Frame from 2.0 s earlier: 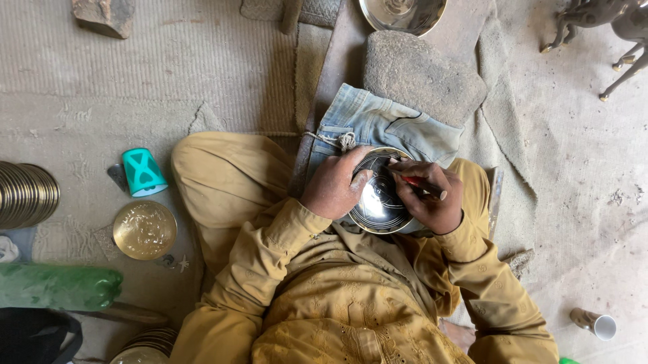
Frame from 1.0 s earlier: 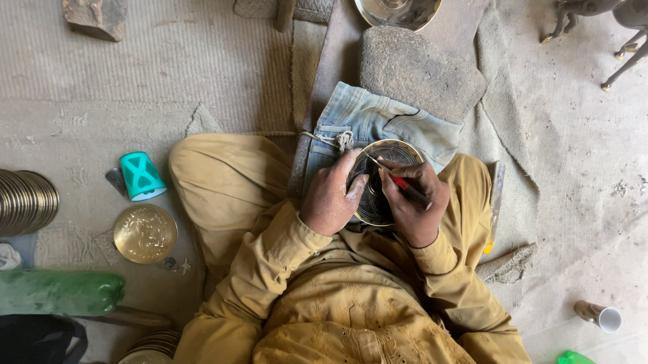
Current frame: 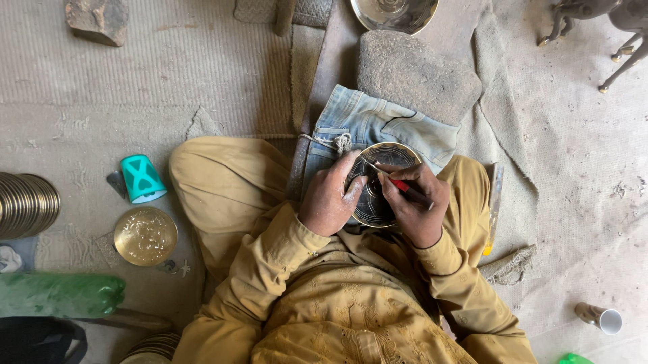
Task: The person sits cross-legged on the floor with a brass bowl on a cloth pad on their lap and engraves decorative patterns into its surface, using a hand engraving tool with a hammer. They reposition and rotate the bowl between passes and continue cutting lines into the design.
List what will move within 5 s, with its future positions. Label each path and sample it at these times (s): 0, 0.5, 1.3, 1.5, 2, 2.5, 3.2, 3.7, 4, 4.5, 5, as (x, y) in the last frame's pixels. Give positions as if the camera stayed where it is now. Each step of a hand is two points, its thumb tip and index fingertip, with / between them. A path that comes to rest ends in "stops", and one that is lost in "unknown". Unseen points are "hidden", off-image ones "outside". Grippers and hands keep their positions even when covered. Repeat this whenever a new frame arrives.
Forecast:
red-handled engraving tool: (400, 185) (399, 187) (427, 207) (424, 209) (427, 174) (404, 176) (404, 172) (400, 176) (400, 175) (399, 177) (418, 168)
left hand: (365, 178)/(359, 151) (365, 178)/(359, 151) (361, 175)/(358, 152) (362, 182)/(356, 155) (372, 171)/(360, 145) (373, 168)/(364, 140) (372, 169)/(361, 140) (372, 168)/(362, 139) (372, 168)/(362, 141) (371, 167)/(361, 139) (376, 164)/(368, 135)
right hand: (381, 178)/(394, 178) (381, 180)/(391, 178) (408, 189)/(418, 195) (411, 194)/(421, 200) (406, 168)/(419, 168) (390, 164)/(400, 165) (388, 160)/(398, 164) (386, 165)/(396, 166) (385, 166)/(395, 167) (383, 171)/(391, 169) (401, 164)/(406, 154)

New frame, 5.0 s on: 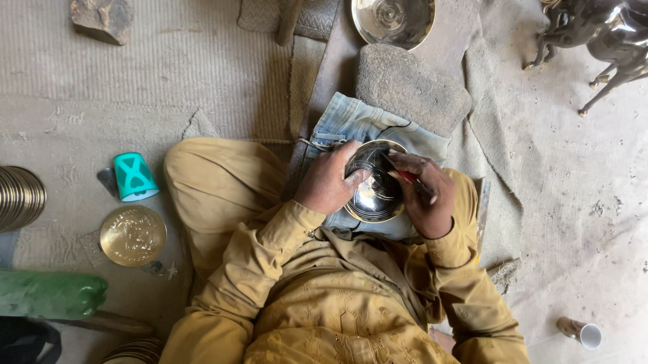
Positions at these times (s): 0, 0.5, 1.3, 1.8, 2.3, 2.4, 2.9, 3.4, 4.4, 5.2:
red-handled engraving tool: (410, 178) (411, 175) (411, 176) (414, 179) (415, 180) (414, 179) (411, 175) (413, 173) (395, 184) (395, 188)
right hand: (394, 173)/(399, 163) (393, 167)/(403, 161) (394, 170)/(400, 159) (396, 171)/(404, 162) (397, 174)/(406, 164) (396, 173)/(404, 163) (391, 167)/(401, 161) (392, 170)/(402, 161) (384, 175)/(395, 178) (381, 176)/(391, 182)

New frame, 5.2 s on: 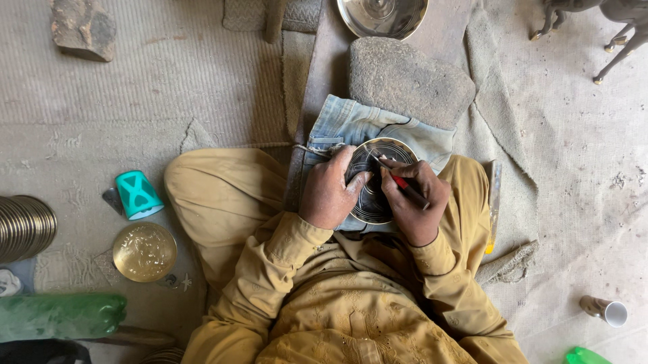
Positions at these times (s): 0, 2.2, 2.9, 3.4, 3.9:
engraved brass bowl: (382, 181) (218, 124) stops
shiny brass bowl: (382, 12) (382, 12) (363, 52) (344, 90) (350, 172)
red-handled engraving tool: (400, 182) (509, 198) hidden hidden hidden
left hand: (369, 174)/(356, 146) (298, 13)/outside unknown
right hand: (385, 172)/(396, 177) (503, 186)/(489, 190) (447, 229)/(458, 228) (465, 217)/(481, 213) (476, 202)/(488, 197)

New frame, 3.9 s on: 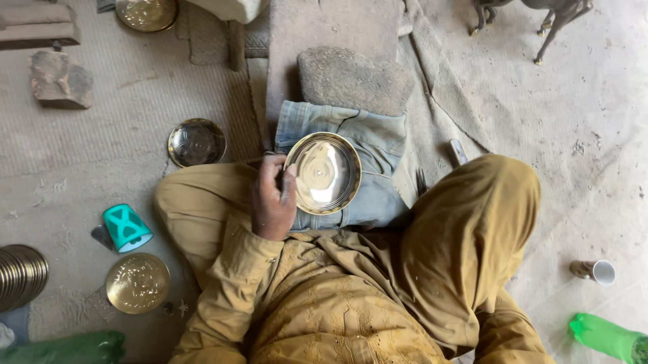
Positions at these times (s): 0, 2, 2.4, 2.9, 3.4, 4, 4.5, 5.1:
dark metal dividers: (421, 181) hidden (483, 244) (394, 211) (392, 210) (382, 199) (383, 197) (407, 205)
left hand: (292, 170)/(287, 162) (291, 146)/(289, 140) (305, 149)/(302, 134) (310, 151)/(307, 141) (310, 153)/(306, 143) (309, 150)/(307, 143) (308, 147)/(308, 141) (319, 163)/(306, 142)
right hand: (448, 186)/(460, 180) outside (480, 235)/(490, 215) (397, 220)/(397, 206) (396, 222)/(395, 207) (388, 210)/(385, 199) (391, 209)/(387, 196) (409, 214)/(410, 207)

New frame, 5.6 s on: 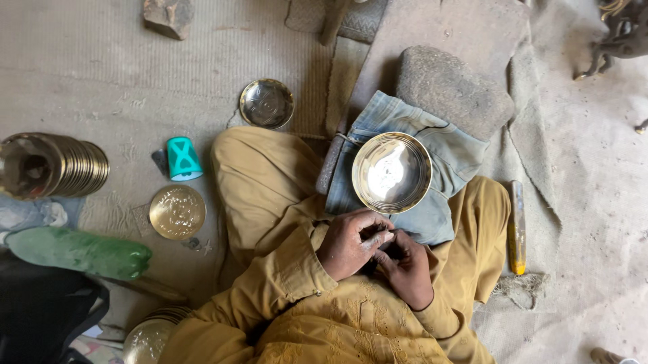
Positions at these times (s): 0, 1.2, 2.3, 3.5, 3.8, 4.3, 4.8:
dark metal dividers: (391, 248) (383, 255) (377, 258) (392, 253) (398, 240) (411, 208) (428, 201)
left hand: (392, 234)/(387, 226) (386, 249)/(375, 241) (381, 252)/(371, 244) (393, 243)/(381, 239) (404, 224)/(393, 222) (380, 171)/(373, 160) (367, 165)/(364, 156)
right hand: (372, 251)/(378, 242) (364, 263)/(368, 249) (368, 260)/(377, 251) (372, 257)/(385, 249) (386, 246)/(390, 242) (398, 212)/(404, 205) (408, 201)/(423, 189)

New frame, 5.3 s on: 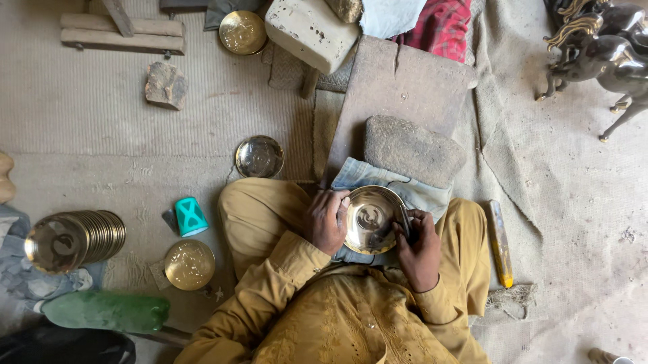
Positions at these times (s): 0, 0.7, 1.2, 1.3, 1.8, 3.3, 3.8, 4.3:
dark metal dividers: (406, 222) (439, 204) (410, 100) (410, 100) (410, 100) hidden hidden hidden
left hand: (347, 200)/(346, 194) (354, 192)/(351, 176) (348, 190)/(351, 181) (352, 191)/(350, 181) (348, 191)/(347, 182) (356, 209)/(361, 193) (357, 209)/(363, 193) (358, 200)/(363, 187)
right hand: (395, 228)/(406, 216) (415, 198)/(429, 179) (440, 99)/(442, 84) (434, 131)/(432, 136) (395, 216)/(402, 205) (385, 225)/(383, 213) (388, 221)/(388, 208) (389, 213)/(389, 201)

